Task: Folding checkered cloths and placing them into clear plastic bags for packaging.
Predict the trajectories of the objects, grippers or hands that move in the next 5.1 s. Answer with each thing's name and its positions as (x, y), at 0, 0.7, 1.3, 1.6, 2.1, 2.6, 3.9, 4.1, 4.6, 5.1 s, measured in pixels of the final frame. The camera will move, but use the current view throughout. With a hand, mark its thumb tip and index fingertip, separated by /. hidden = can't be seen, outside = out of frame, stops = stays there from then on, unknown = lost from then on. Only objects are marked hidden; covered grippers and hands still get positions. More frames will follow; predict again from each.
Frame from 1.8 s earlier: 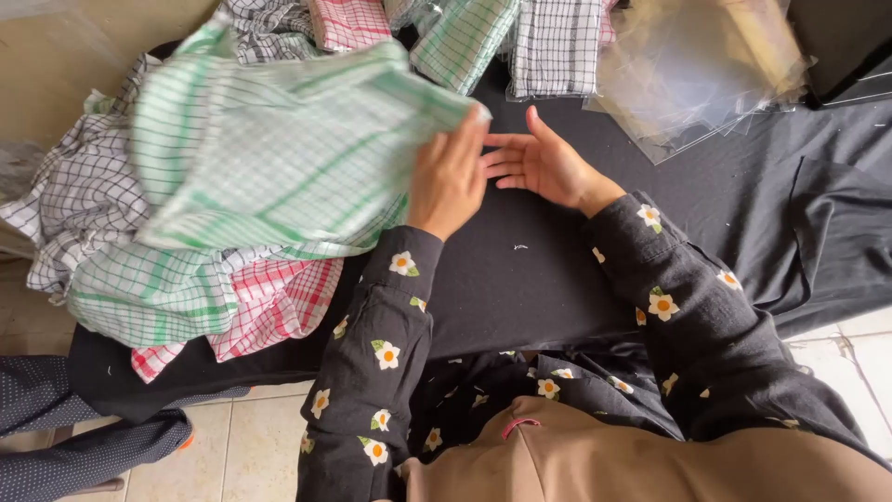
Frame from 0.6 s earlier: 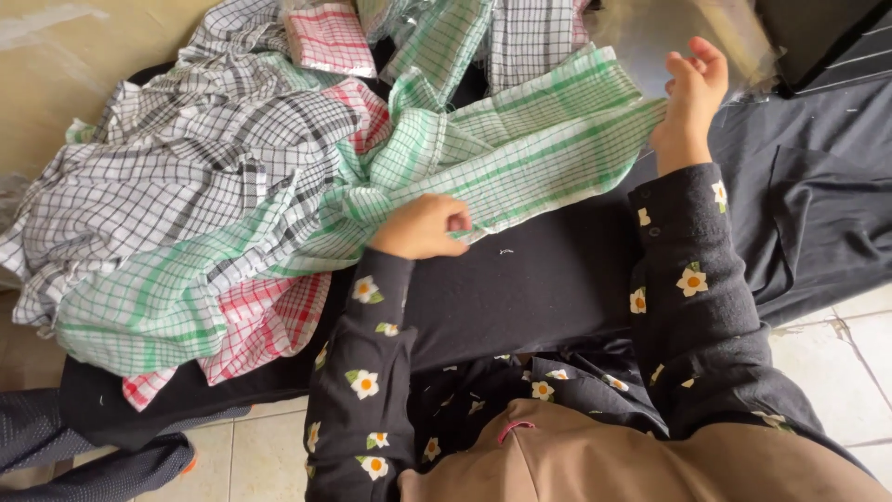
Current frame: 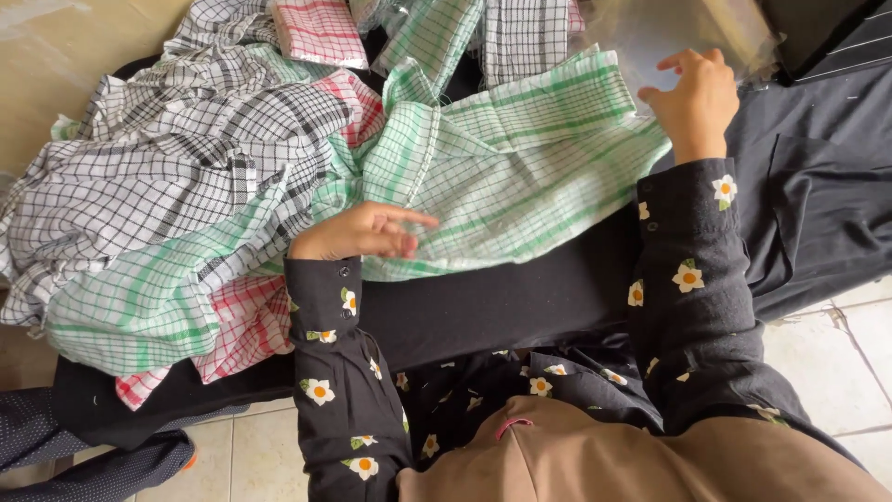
green and white checkered cloth: (509, 174) (503, 174) (494, 182) (493, 189) (495, 167) (504, 135) (505, 143) stops
left hand: (415, 247)/(438, 227) (439, 161)/(421, 143) (303, 173)/(298, 160) (350, 175)/(334, 176) (333, 151)/(330, 148) (385, 152)/(385, 134) (400, 168)/(396, 164) (389, 147)/(366, 120) (382, 151)/(356, 133) (357, 170)/(366, 171)
right hand: (642, 92)/(664, 68) (597, 102)/(619, 63) (660, 91)/(648, 65) (615, 101)/(632, 121) (641, 57)/(628, 59) (623, 81)/(649, 89) (641, 154)/(670, 157) (650, 139)/(669, 137) (620, 122)/(662, 114) (705, 97)/(689, 77)

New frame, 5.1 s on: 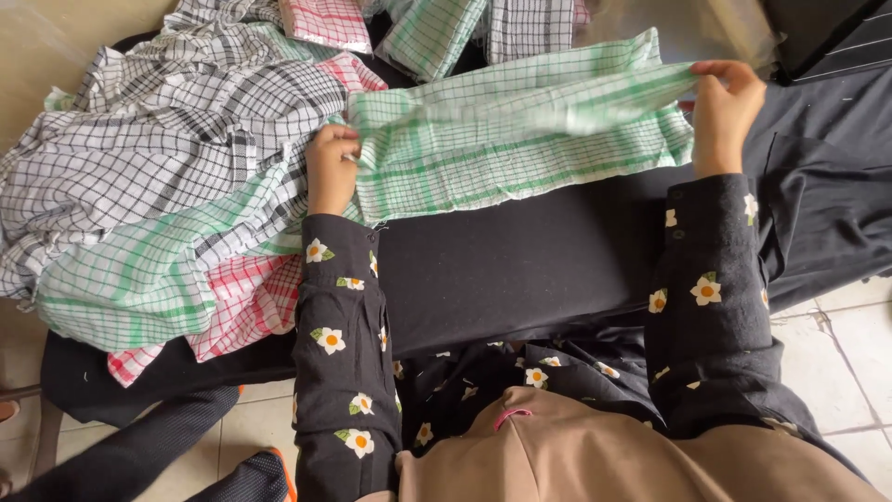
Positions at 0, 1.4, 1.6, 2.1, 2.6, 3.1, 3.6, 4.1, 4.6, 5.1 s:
left hand: (358, 156)/(366, 158) (364, 127)/(370, 112) (381, 137)/(375, 115) (373, 130)/(366, 108) (405, 203)/(410, 196) (382, 134)/(367, 107) (381, 136)/(373, 122) (352, 121)/(347, 113) (340, 127)/(336, 116) (336, 113)/(344, 108)
right hand: (707, 93)/(691, 73) (644, 76)/(646, 60) (617, 79)/(616, 68) (667, 53)/(668, 32) (641, 105)/(662, 107) (628, 73)/(634, 50) (646, 47)/(668, 22) (660, 44)/(666, 7) (677, 36)/outside (695, 19)/(688, 37)

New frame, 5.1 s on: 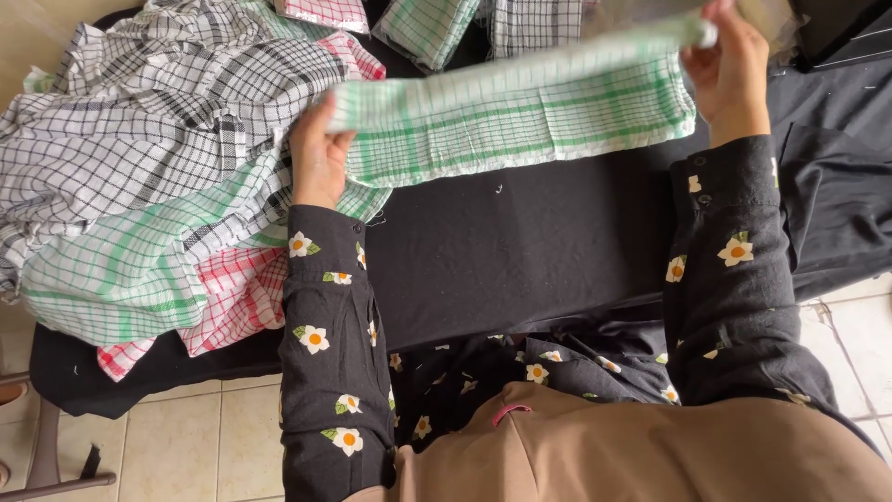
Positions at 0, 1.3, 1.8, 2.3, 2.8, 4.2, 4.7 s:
green and white checkered cloth: (516, 109) (508, 129) (521, 130) (536, 115) (549, 122) (533, 119) (538, 124)
left hand: (332, 96)/(341, 90) (352, 129)/(344, 131) (419, 117)/(379, 61) (459, 160)/(474, 109) (471, 175)/(506, 145) (506, 164)/(511, 125) (505, 164)/(504, 129)
right hand: outside/(707, 17) (655, 64)/(685, 39) (515, 76)/(499, 59) (540, 97)/(552, 49) (559, 122)/(581, 81) (585, 98)/(541, 95) (665, 30)/(677, 8)

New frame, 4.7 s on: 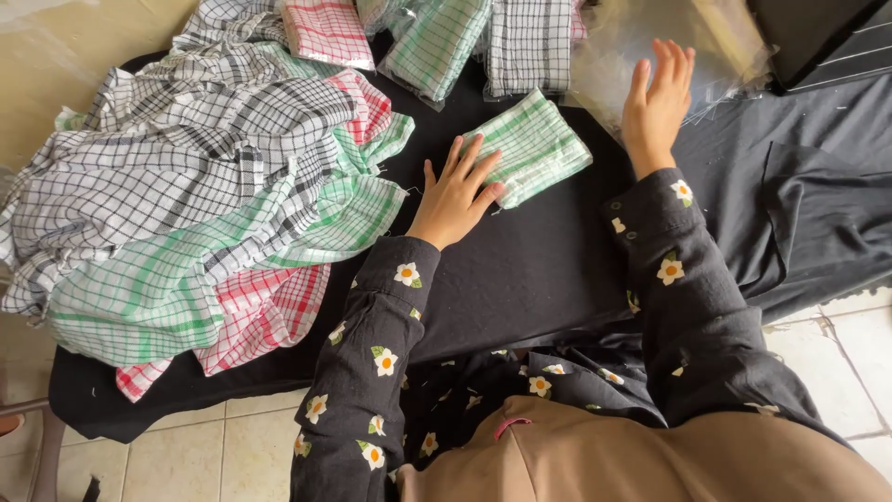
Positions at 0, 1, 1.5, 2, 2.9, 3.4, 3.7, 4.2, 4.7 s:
green and white checkered cloth: (530, 148) (516, 151) (516, 151) (516, 151) (516, 151) (507, 151) (527, 160) (558, 176) (511, 220)
clear plastic bag: hidden (476, 94) (407, 78) (437, 91) (492, 128) (452, 138) (436, 134) (443, 131) (440, 122)
left hand: (501, 185)/(499, 153) (483, 167)/(453, 110) (363, 121)/(338, 100) (408, 138)/(384, 139) (403, 139)/(443, 114) (447, 158)/(433, 129) (444, 155)/(429, 131) (438, 146)/(429, 130) (409, 129)/(401, 123)
right hand: (644, 61)/(654, 41) (484, 154)/(487, 99) (493, 144)/(466, 134) (491, 142)/(477, 117) (518, 117)/(518, 128) (535, 133)/(514, 127) (515, 153)/(515, 124) (561, 176)/(559, 156) (504, 195)/(495, 205)

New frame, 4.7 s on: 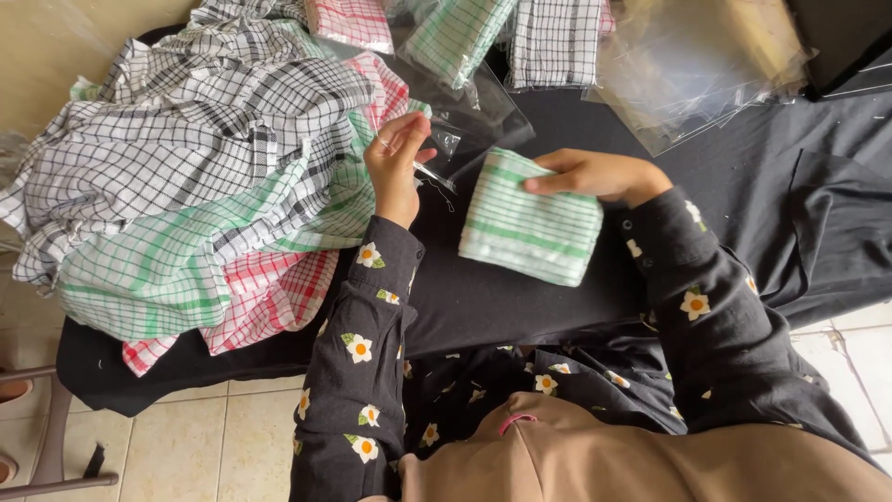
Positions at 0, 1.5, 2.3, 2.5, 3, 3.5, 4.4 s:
green and white checkered cloth: (531, 218) (517, 166) (537, 139) (529, 147) (506, 167) (495, 189) (498, 187)
clear plastic bag: (460, 112) (451, 81) (445, 103) (456, 113) (465, 121) (470, 135) (475, 140)
left hand: (428, 118)/(420, 111) (453, 145)/(441, 106) (445, 154)/(425, 82) (448, 133)/(434, 93) (455, 136)/(451, 96) (474, 157)/(472, 102) (482, 170)/(489, 123)
right hand: (522, 190)/(512, 201) (518, 131)/(524, 148) (569, 114)/(558, 94) (550, 127)/(537, 115) (532, 124)/(505, 137) (500, 152)/(488, 165) (516, 133)/(515, 154)

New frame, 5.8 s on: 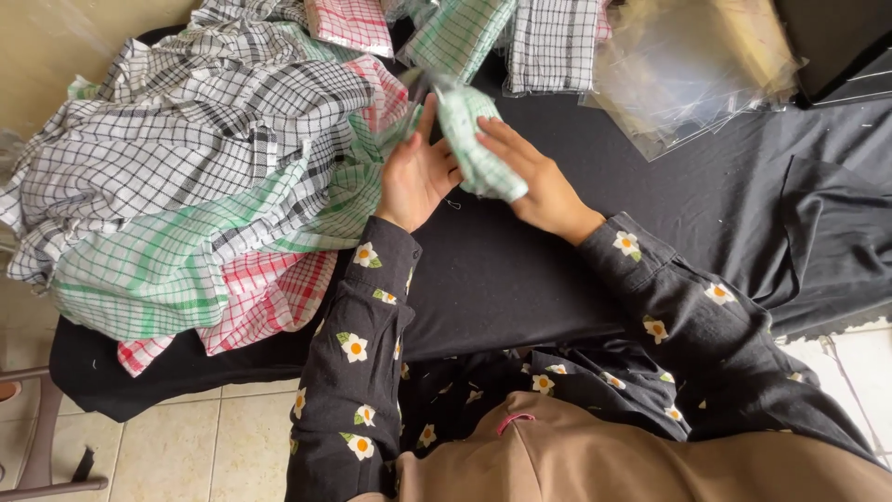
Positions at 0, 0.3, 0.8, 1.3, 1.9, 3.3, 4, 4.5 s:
green and white checkered cloth: (477, 142) (509, 149) (509, 162) (499, 151) (495, 155) (498, 154) (501, 134) (503, 151)
clear plastic bag: (449, 112) (464, 113) (460, 131) (481, 138) (481, 142) (506, 157) (501, 140) (509, 157)
left hand: (415, 134)/(433, 98) (468, 151)/(465, 117) (511, 164)/(489, 106) (526, 169)/(529, 119) (518, 168)/(521, 119) (536, 176)/(537, 122) (496, 141)/(490, 120) (453, 151)/(458, 138)
right hand: (490, 178)/(474, 136) (527, 123)/(494, 130) (518, 190)/(481, 145) (526, 141)/(479, 140) (532, 152)/(490, 136) (529, 146)/(499, 146) (552, 159)/(506, 118) (485, 209)/(465, 181)

